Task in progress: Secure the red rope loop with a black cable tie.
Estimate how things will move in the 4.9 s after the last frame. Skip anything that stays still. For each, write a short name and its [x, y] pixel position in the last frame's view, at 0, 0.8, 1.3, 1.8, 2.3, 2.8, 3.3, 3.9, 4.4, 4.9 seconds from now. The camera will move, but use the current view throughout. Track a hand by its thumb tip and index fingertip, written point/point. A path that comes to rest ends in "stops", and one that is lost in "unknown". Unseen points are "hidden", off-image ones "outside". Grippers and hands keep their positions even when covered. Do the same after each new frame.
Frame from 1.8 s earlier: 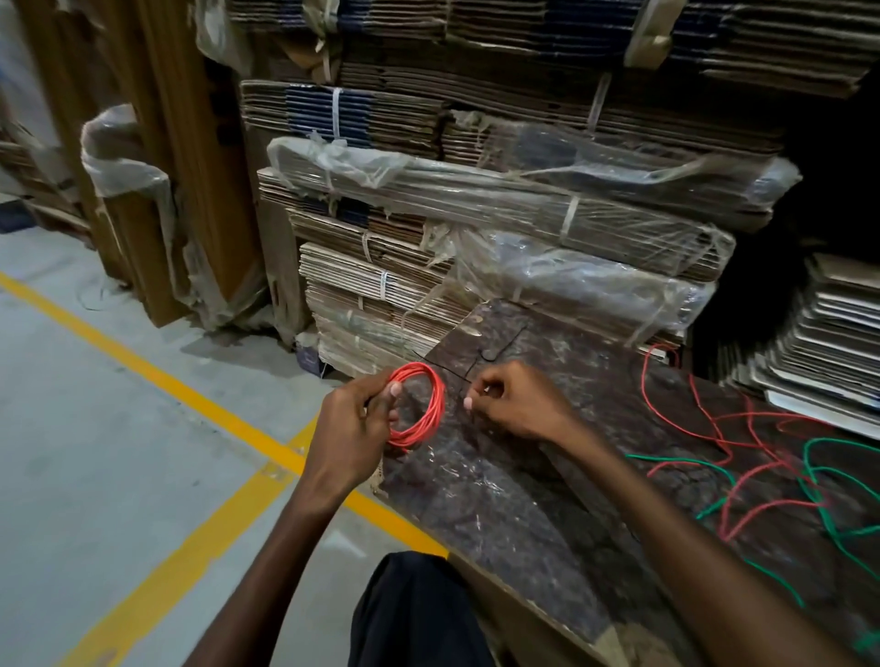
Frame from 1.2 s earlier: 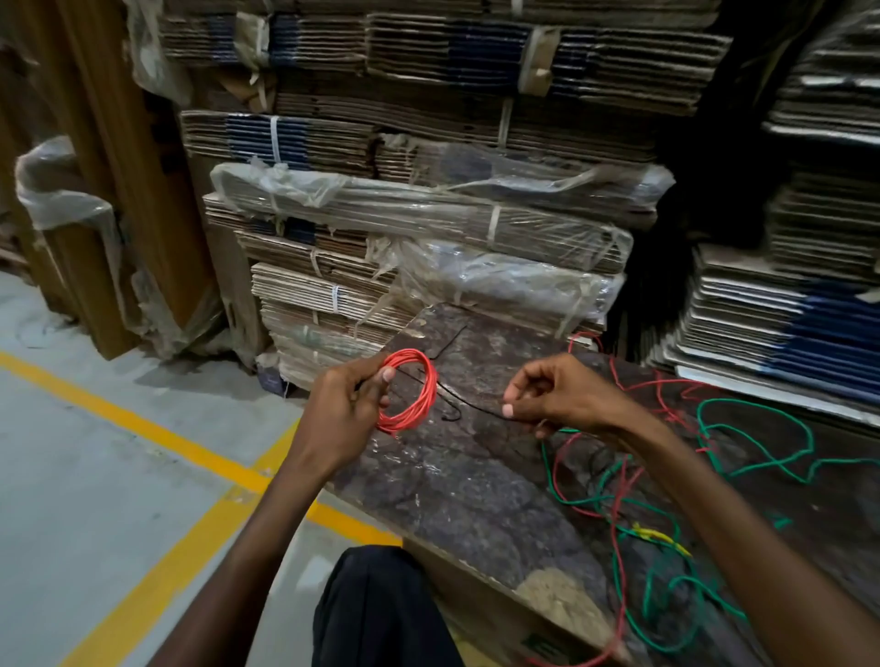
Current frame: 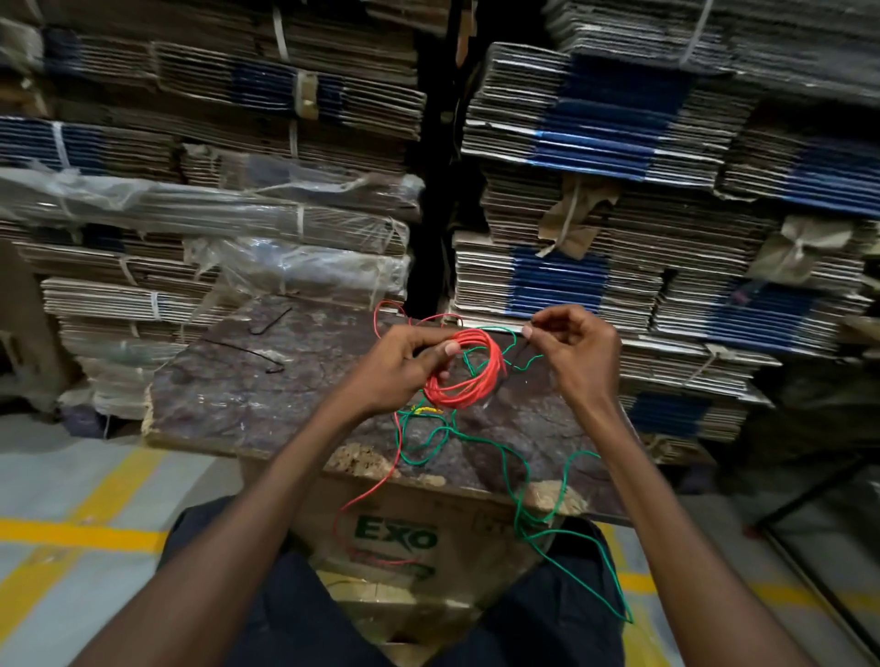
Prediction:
coiled red rope: [465, 369] [480, 397] [482, 413] [470, 399] [462, 386] [463, 386] [469, 390] stops
black cable tie: [492, 325] [498, 364] [473, 409] [463, 395] [454, 404] [456, 397] [495, 372] [485, 367] [478, 374] [480, 375]
left hand: [454, 348]/[477, 339] [481, 371]/[506, 372] [488, 388]/[475, 409] [473, 374]/[469, 397] [464, 366]/[458, 392] [464, 368]/[458, 392] [470, 367]/[485, 354] [465, 365]/[480, 364] [473, 361]/[474, 369] [471, 363]/[470, 364]
right hand: [525, 332]/[535, 321] [516, 345]/[530, 337] [494, 366]/[506, 355] [494, 385]/[500, 371] [458, 419]/[454, 398] [458, 417]/[454, 403] [486, 391]/[490, 388] [490, 378]/[488, 354] [491, 381]/[481, 361] [497, 378]/[485, 358]

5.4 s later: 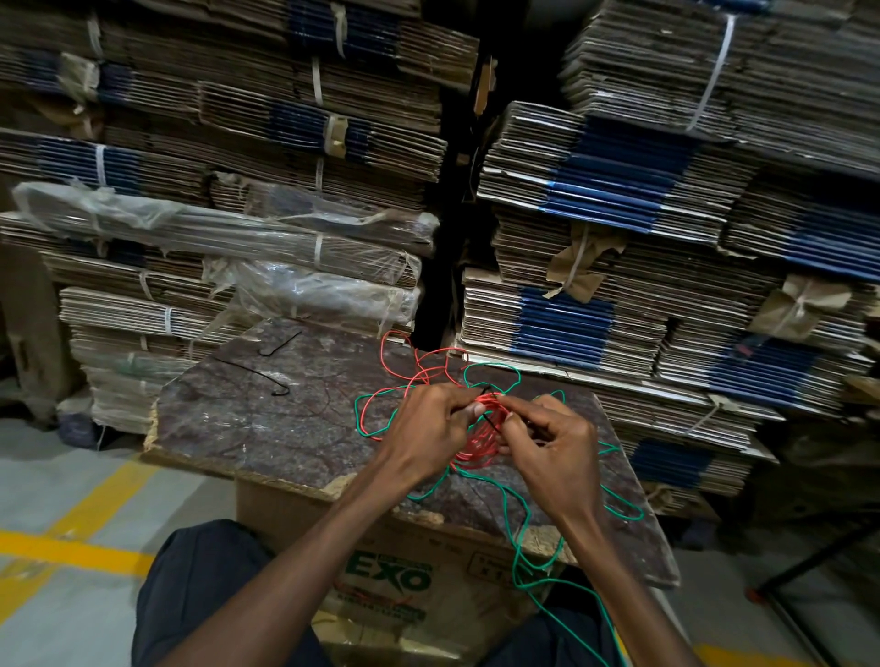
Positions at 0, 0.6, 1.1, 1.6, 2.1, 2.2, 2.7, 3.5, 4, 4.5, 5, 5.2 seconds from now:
coiled red rope: [480, 433] [485, 435] [485, 436] [486, 439] [485, 437] [486, 437] [486, 440] [486, 442] [488, 447] stops
left hand: [480, 403]/[490, 399] [484, 411]/[484, 408] [486, 415]/[484, 416] [486, 415]/[486, 413] [485, 415]/[485, 416] [485, 414]/[486, 415] [485, 416]/[481, 421] [486, 421]/[475, 430] [486, 426]/[480, 428] [484, 424]/[474, 431] [487, 432]/[478, 431] [485, 432]/[483, 428]
right hand: [511, 413]/[496, 389] [512, 413]/[503, 391] [512, 412]/[508, 398] [510, 414]/[506, 401] stops

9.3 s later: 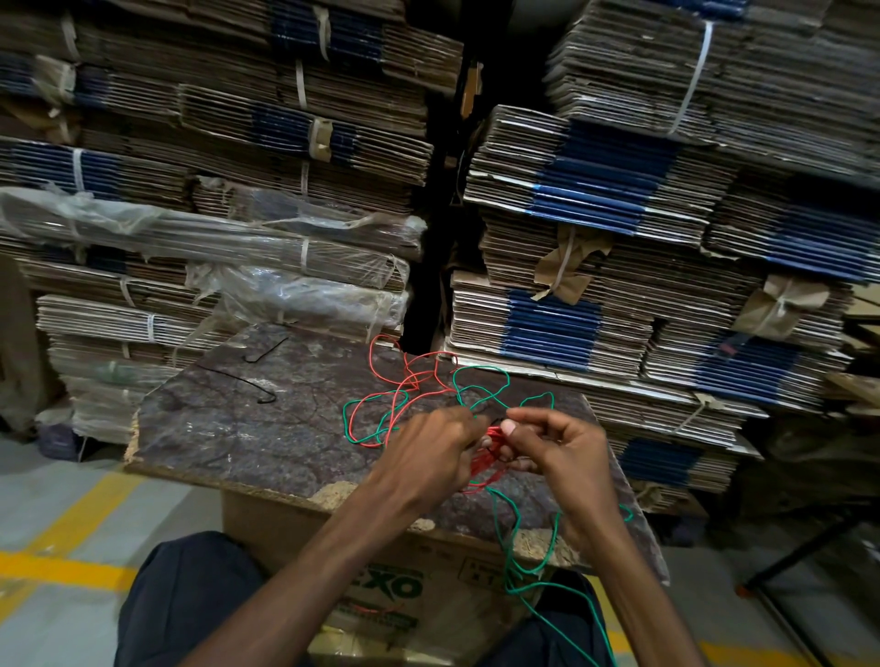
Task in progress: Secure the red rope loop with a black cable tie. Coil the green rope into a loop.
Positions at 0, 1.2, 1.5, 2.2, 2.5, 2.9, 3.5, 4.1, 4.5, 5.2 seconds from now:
coiled red rope: [487, 455] [482, 458] [467, 450] [403, 385] [356, 369] [309, 351] [294, 353] [301, 348] stops
black cable tie: [496, 419] [505, 404] [494, 383] [424, 340] [361, 341] [311, 331] [296, 341] [309, 335] [309, 335] hidden
left hand: [474, 443]/[482, 438] [481, 436]/[467, 443] [467, 425]/[456, 432] [393, 363]/[385, 372] [349, 353]/[338, 372] [302, 338]/[305, 346] [290, 363]/[281, 351] [302, 353]/[282, 326] [369, 381]/[355, 357] [474, 490]/[462, 437]
right hand: [505, 427]/[506, 416] [516, 384]/[518, 378] [482, 392]/[488, 391] [413, 343]/[416, 344] [366, 344]/[367, 337] [324, 343]/[322, 336] [296, 349]/[305, 357] [314, 336]/[319, 325] [417, 360]/[418, 343] [512, 546]/[518, 499]

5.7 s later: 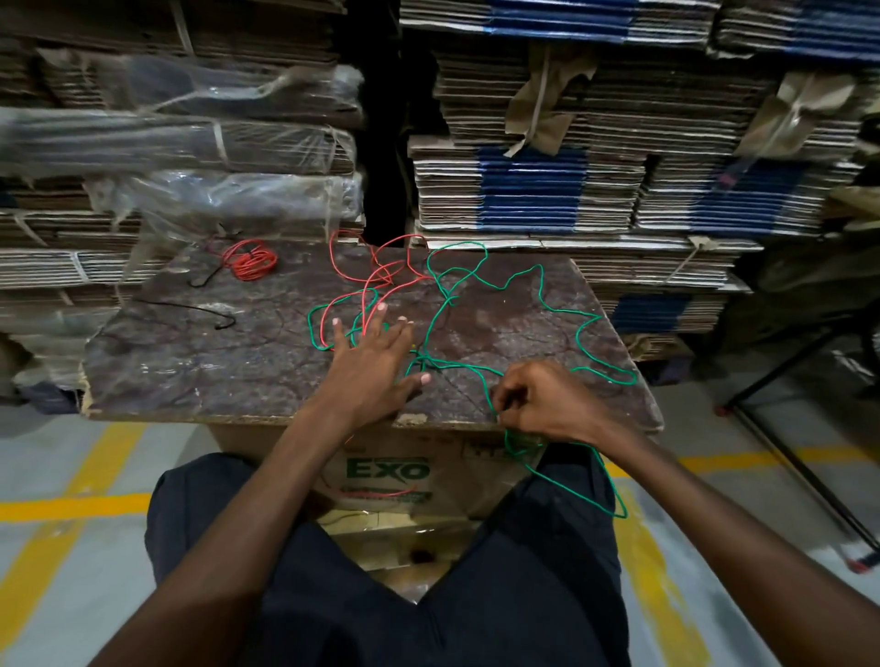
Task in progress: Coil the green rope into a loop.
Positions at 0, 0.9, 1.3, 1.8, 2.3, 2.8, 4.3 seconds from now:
long green rope: [488, 371] [500, 323] [494, 328] [513, 348] [518, 343] [509, 318] [510, 303]
left hand: [429, 371]/[412, 319] [404, 322]/[386, 272] [445, 344]/[426, 299] [475, 370]/[461, 314] [497, 372]/[486, 339] [509, 378]/[509, 364] [505, 278]/[503, 285]
right hand: [509, 420]/[498, 416] [492, 281]/[487, 276] [512, 272]/[513, 276] [583, 391]/[608, 398] [567, 319]/[567, 325] [577, 255]/[574, 266] [593, 251]/[560, 287]

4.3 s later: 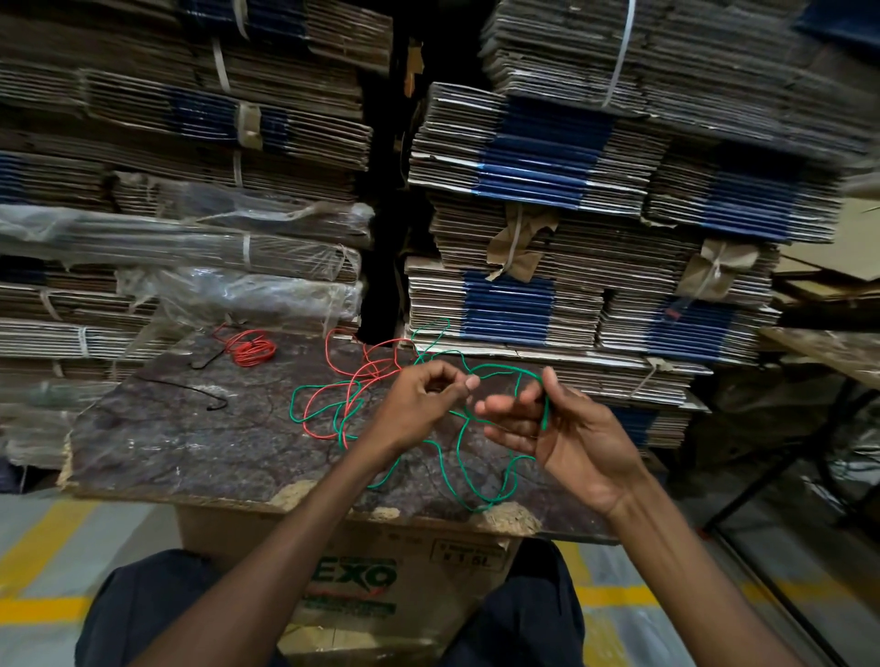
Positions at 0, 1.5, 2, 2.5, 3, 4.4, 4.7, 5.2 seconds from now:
left hand: [477, 384]/[474, 390] [474, 355]/[458, 365] [491, 390]/[485, 419] [501, 431]/[476, 445] [458, 371]/[450, 370] [483, 427]/[462, 437] [463, 396]/[447, 400] [471, 361]/[461, 371]
right hand: [543, 368]/[517, 395] [536, 425]/[537, 457] [603, 326]/[600, 332] [526, 321]/[515, 343] [512, 404]/[508, 431] [535, 317]/[518, 331] [519, 385]/[522, 408] [541, 413]/[530, 437]

